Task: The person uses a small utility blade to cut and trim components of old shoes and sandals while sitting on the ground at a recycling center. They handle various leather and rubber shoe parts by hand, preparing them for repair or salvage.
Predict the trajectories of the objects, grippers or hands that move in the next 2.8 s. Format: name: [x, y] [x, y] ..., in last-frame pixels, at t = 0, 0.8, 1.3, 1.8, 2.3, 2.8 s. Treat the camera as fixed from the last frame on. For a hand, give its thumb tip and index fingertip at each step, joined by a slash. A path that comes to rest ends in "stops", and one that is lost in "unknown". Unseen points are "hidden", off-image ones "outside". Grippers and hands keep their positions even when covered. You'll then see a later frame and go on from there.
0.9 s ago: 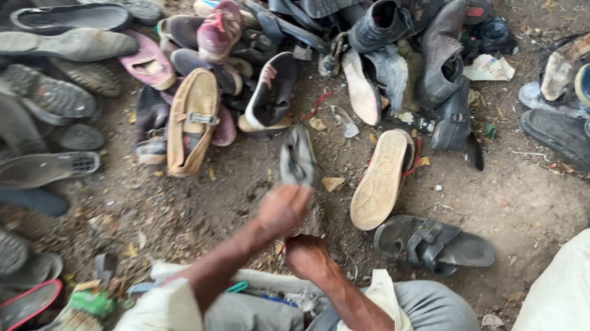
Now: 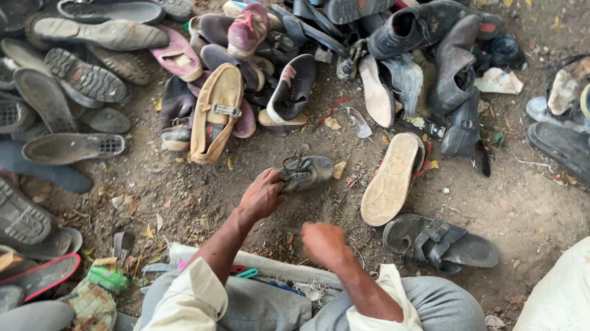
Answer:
small grey lace-up shoe: [302, 174] [309, 170] [309, 170] [312, 171] [310, 172] [309, 163]
red-handled utility knife: [301, 232] [301, 181] [303, 187] [309, 200] [310, 208] [307, 199]
left hand: [287, 199]/[282, 189] [293, 191]/[289, 184] [290, 193]/[293, 185] [294, 188]/[296, 183] [290, 188]/[292, 181] [291, 179]/[290, 178]
right hand: [312, 239]/[311, 237] [303, 190]/[309, 194] [304, 197]/[309, 201] [311, 212]/[316, 214] [312, 218]/[316, 222] [308, 212]/[313, 214]

